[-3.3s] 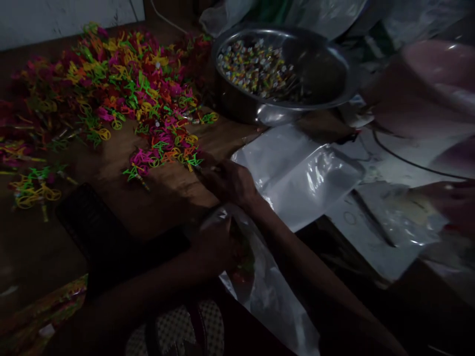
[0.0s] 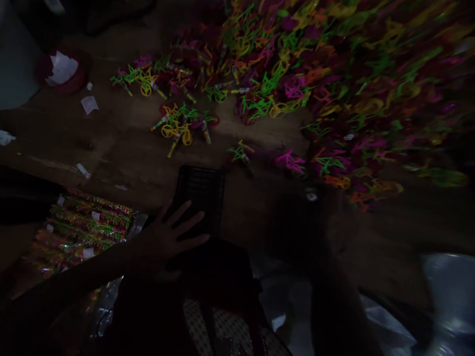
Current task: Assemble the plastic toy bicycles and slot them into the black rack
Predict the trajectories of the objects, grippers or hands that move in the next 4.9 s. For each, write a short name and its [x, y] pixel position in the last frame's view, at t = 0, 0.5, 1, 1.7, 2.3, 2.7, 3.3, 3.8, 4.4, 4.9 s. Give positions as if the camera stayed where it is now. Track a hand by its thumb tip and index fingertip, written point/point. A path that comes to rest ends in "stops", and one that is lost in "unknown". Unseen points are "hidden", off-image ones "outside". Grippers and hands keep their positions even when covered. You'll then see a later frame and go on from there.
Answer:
black slotted rack: [199, 206] [199, 206] [184, 203] [202, 183] [205, 170] stops
wrapped candy stick: hidden [293, 204] [306, 235] [295, 205] [373, 194] [357, 181] [343, 209] [361, 212] [301, 172] hidden
pink toy bicycle with green wheel: [291, 161] [291, 161] [291, 161] [291, 161] [296, 156] [294, 157] [300, 190] [311, 201] [269, 152] [252, 142]
wrapped candy stick: hidden hidden [328, 193] [328, 193] [328, 193] [328, 193] [328, 193] [328, 193] [322, 198] [342, 200]
left hand: [178, 271]/[209, 237] [171, 250]/[195, 238] unknown

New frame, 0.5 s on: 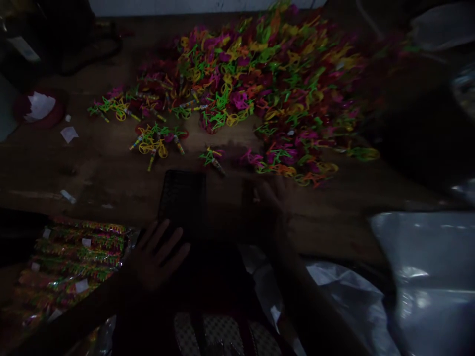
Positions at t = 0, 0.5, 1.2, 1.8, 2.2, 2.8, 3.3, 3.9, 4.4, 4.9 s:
black slotted rack: [183, 208] [167, 212] [185, 191] [187, 178] stops
wrapped candy stick: [257, 196] [269, 220] [261, 197] [307, 177] [287, 169] [283, 192] [292, 192] [253, 169] hidden hidden
pink toy bicycle with green wheel: [254, 158] [254, 158] [254, 158] [256, 157] [248, 158] [257, 183] [267, 191] [230, 156] [216, 150] [216, 150]
wrapped candy stick: hidden [284, 183] [284, 183] [284, 183] [284, 183] [284, 183] [284, 183] [281, 188] [296, 187] [318, 174]
right hand: [243, 188]/[238, 180] [191, 197]/[183, 183] [264, 207]/[254, 200] [293, 186]/[283, 175] [273, 178]/[262, 171] [269, 195]/[260, 188] [280, 202]/[266, 193] [271, 191]/[271, 176] [294, 193]/[290, 185] [316, 183]/[312, 173]

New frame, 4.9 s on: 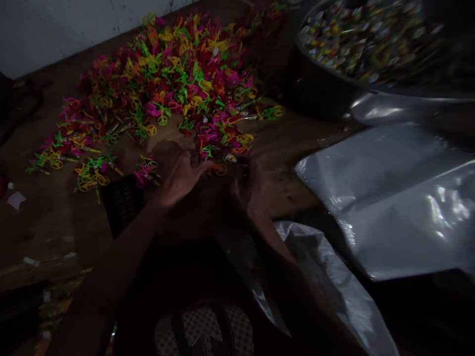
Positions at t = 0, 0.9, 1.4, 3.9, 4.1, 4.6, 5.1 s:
wrapped candy stick: [232, 159] [220, 158] [202, 185] hidden hidden hidden hidden
orange and pink toy bicycle: [206, 158] [191, 170] [194, 186] [138, 169] stops
green, pink and red toy bicycle: hidden hidden hidden [194, 156] [184, 148] [181, 156] [178, 166]
left hand: [203, 164]/[195, 167] [190, 165]/[187, 158] [193, 184]/[189, 176] [203, 155]/[196, 154] [193, 145]/[186, 147] [179, 155]/[184, 156] [180, 165]/[183, 169]
right hand: [231, 169]/[228, 160] [219, 165]/[214, 159] [204, 189]/[199, 183] [252, 150]/[244, 148] [285, 96]/[270, 102] [237, 123]/[237, 125] [195, 162]/[198, 161]

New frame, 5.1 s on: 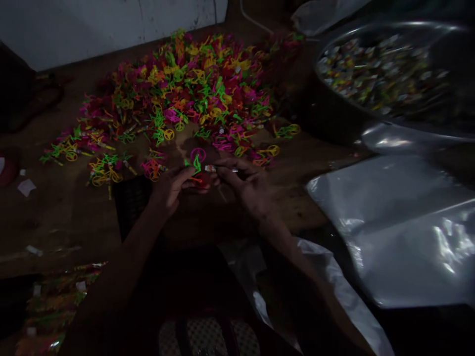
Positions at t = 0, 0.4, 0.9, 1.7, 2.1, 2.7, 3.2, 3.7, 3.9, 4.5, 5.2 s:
green, pink and red toy bicycle: [197, 168] [204, 169] [214, 174] [215, 179] [220, 184] [224, 184] [233, 190] [227, 191] [214, 185] [197, 187] [178, 191]
wrapped candy stick: [218, 170] [214, 176] [221, 174] [224, 183] [232, 187] [235, 188] [237, 193] [238, 197] [227, 193] [187, 202] [187, 202]
left hand: [199, 167]/[201, 172] [208, 169]/[204, 176] [214, 173]/[213, 176] [213, 179]/[214, 182] [218, 182]/[223, 188] [228, 186]/[225, 187] [240, 190]/[235, 194] [235, 194]/[231, 194] [218, 189]/[218, 186] [200, 140]/[205, 136] [205, 132]/[193, 137]
right hand: [217, 166]/[218, 165] [218, 175]/[212, 172] [228, 173]/[219, 173] [230, 182]/[220, 181] [235, 186]/[226, 187] [234, 189]/[227, 190] [246, 191]/[235, 189] [238, 197]/[232, 194] [227, 195]/[219, 192] [263, 150]/[254, 153] [263, 121]/[258, 122]

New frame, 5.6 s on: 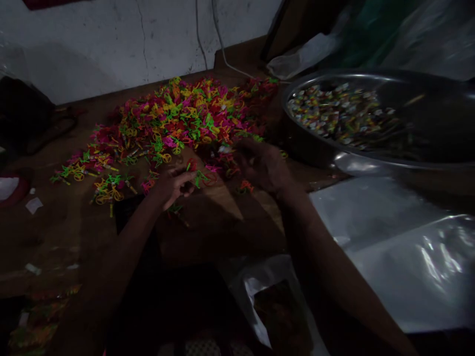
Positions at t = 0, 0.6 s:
green and red toy bicycle: [196, 174] [199, 188]
wrapped candy stick: [226, 149] [212, 187]
left hand: [201, 174]/[192, 175] [208, 188]/[203, 187]
right hand: [233, 156]/[228, 155] [218, 184]/[211, 187]

